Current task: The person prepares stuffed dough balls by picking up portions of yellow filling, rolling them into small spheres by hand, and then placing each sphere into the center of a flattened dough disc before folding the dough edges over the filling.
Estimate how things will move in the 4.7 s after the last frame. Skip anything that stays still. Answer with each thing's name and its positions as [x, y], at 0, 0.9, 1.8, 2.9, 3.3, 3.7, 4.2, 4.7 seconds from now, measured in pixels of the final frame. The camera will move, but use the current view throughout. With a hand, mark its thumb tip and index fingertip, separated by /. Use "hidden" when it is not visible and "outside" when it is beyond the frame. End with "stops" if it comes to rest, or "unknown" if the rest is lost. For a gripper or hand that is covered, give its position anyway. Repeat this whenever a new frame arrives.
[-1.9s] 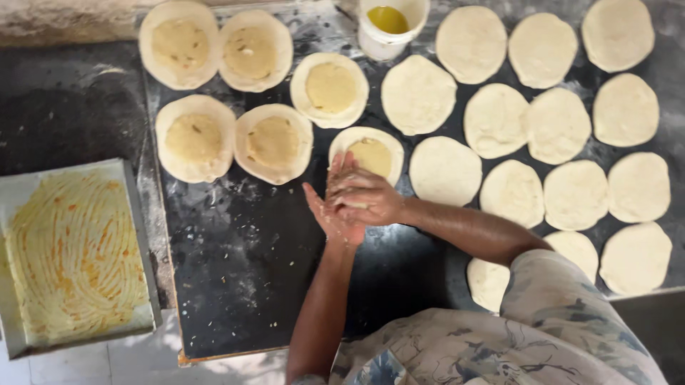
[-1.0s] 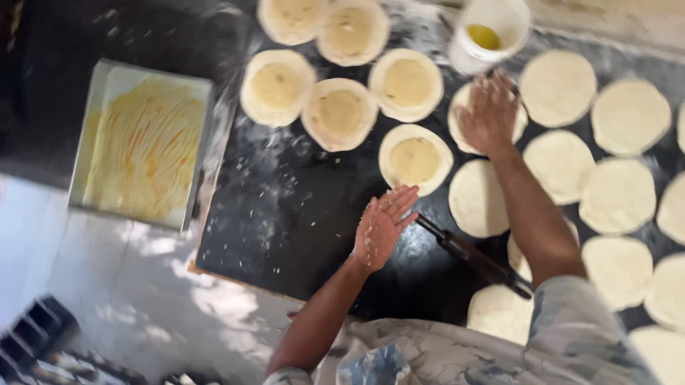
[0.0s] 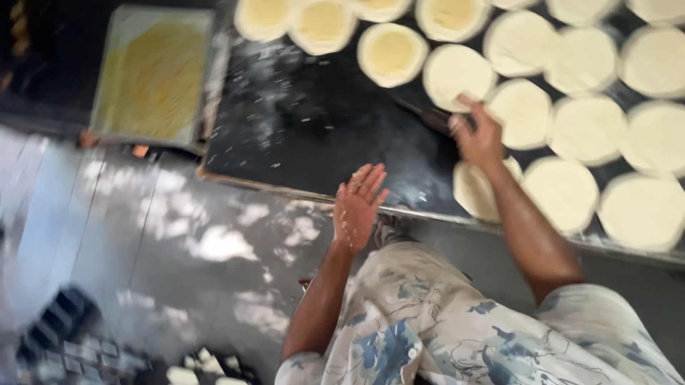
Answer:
left hand: [343, 181]/[370, 165] outside outside outside outside outside outside outside
right hand: [459, 122]/[463, 103] outside outside outside outside outside outside outside

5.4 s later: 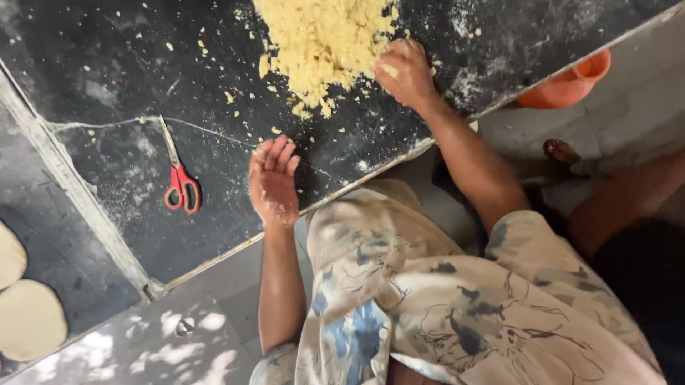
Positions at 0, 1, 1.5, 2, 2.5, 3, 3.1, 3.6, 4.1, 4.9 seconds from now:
yellow filling portion: [389, 70] [320, 118] [323, 127] [317, 133] [305, 153] [301, 174] [309, 170] [293, 165] [288, 200] [282, 191]
left hand: [253, 173]/[267, 150] [268, 117]/[301, 91] [279, 114]/[312, 89] [305, 112]/[305, 109] [279, 140]/[298, 133] [268, 168]/[290, 141] [263, 160]/[305, 125] [251, 156]/[281, 128] [237, 211]/[257, 170] [169, 274]/[183, 227]
right hand: [374, 77]/[380, 68] [331, 108]/[318, 99] [316, 125]/[309, 115] [333, 129]/[323, 127] [345, 93]/[335, 87] [322, 136]/[317, 124] [310, 163]/[304, 162] [311, 156]/[297, 137] [280, 208]/[274, 195] [267, 192]/[266, 189]

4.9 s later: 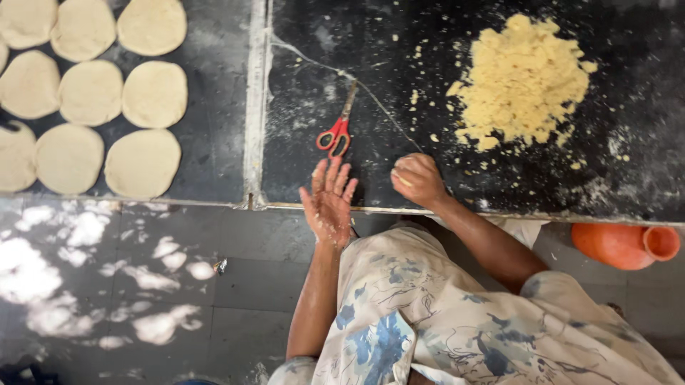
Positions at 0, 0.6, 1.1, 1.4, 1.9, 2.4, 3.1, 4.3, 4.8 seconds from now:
yellow filling portion: [402, 178] [243, 176] [79, 182] [115, 194] [180, 216] stops
left hand: [299, 187]/[324, 159] [170, 244]/[187, 217] [66, 284]/[78, 260] [70, 282]/[85, 259] [85, 256]/[98, 236] [272, 221]/[289, 218] [433, 200]/[440, 195] [482, 178]/[490, 176] [505, 193]/[504, 187]
right hand: [393, 171]/[395, 167] [242, 153]/[235, 161] [101, 186]/[93, 174] [70, 174]/[41, 141] [98, 155]/[88, 129] [389, 206]/[383, 198] [576, 98]/[577, 90] [534, 205]/[573, 177] [557, 191]/[563, 185]

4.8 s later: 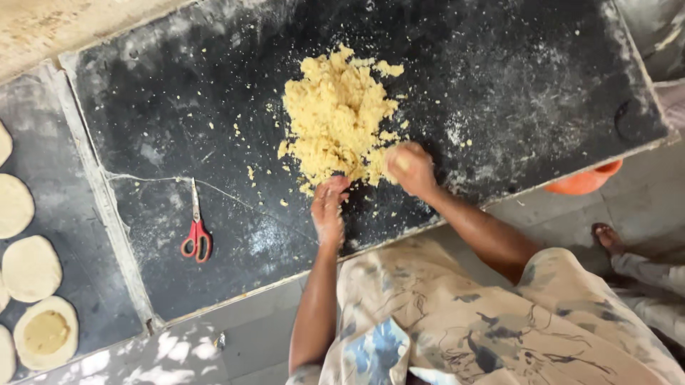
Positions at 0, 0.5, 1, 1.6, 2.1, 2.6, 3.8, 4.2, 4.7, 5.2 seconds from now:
yellow filling portion: [394, 165] [341, 188] [337, 188] [334, 198] [345, 184] [354, 183] [331, 212] [316, 209] [240, 256] [61, 314]
left hand: [334, 190]/[338, 182] [308, 176]/[337, 159] [301, 176]/[340, 156] [294, 183]/[327, 155] [259, 205]/[268, 177] [263, 217]/[278, 197] [322, 196]/[325, 193] [293, 194]/[336, 189] [179, 254]/[214, 210] [33, 370]/[61, 316]
right hand: [392, 164]/[393, 157] [333, 189]/[330, 178] [338, 195]/[341, 192] [346, 201]/[339, 180] [348, 169]/[337, 175] [343, 172]/[340, 170] [338, 210]/[329, 209] [314, 224]/[310, 211] [212, 291]/[202, 266] [12, 348]/[9, 341]

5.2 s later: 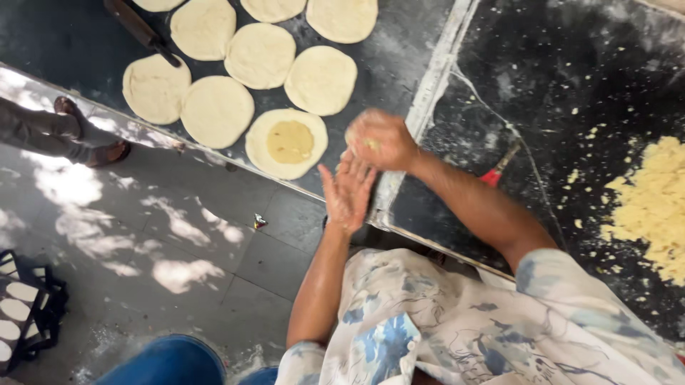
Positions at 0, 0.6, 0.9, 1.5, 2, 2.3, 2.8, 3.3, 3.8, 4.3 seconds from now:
yellow filling portion: [371, 144] [324, 98] [325, 104] [329, 114] stops
yellow filling portion: hidden hidden hidden hidden hidden hidden hidden [662, 251] [665, 259] outside
left hand: [316, 166]/[353, 143] [247, 171]/[282, 157] [273, 161]/[307, 151] [480, 203]/[500, 211] [607, 257]/[616, 262] [629, 269]/[633, 273] [630, 270]/[638, 271] [654, 271]/[658, 267] [680, 265]/[678, 261] [684, 244]/outside
right hand: [355, 142]/[356, 135] [294, 67]/[294, 32] [300, 78]/[307, 43] [580, 268]/[605, 264] [669, 233]/outside outside [663, 247]/outside [648, 256]/[670, 236] [659, 262]/[672, 255] outside

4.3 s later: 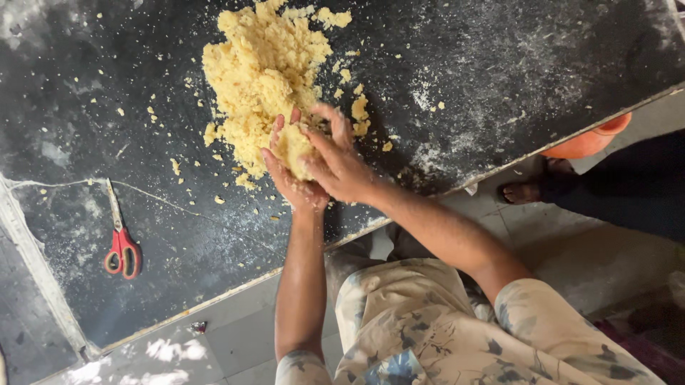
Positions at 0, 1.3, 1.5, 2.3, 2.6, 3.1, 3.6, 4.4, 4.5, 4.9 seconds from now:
yellow filling portion: [293, 150] [297, 169] [298, 184] [289, 187] [285, 183] [294, 190] [287, 198] [284, 222] stops
left hand: [259, 149]/[283, 114] [278, 160]/[282, 131] [285, 164]/[287, 150] [239, 171]/[288, 143] [259, 161]/[279, 146] [278, 169]/[290, 167] [265, 177]/[277, 174] [262, 206]/[264, 200] [262, 209]/[264, 203] [266, 208]/[269, 203]
right hand: [304, 157]/[302, 126] [297, 182]/[293, 137] [313, 190]/[300, 177] [288, 182]/[280, 174] [290, 201]/[276, 169] [307, 176]/[302, 173] [316, 167]/[306, 149] [344, 163]/[336, 157] [349, 159]/[347, 159] [357, 149]/[350, 148]

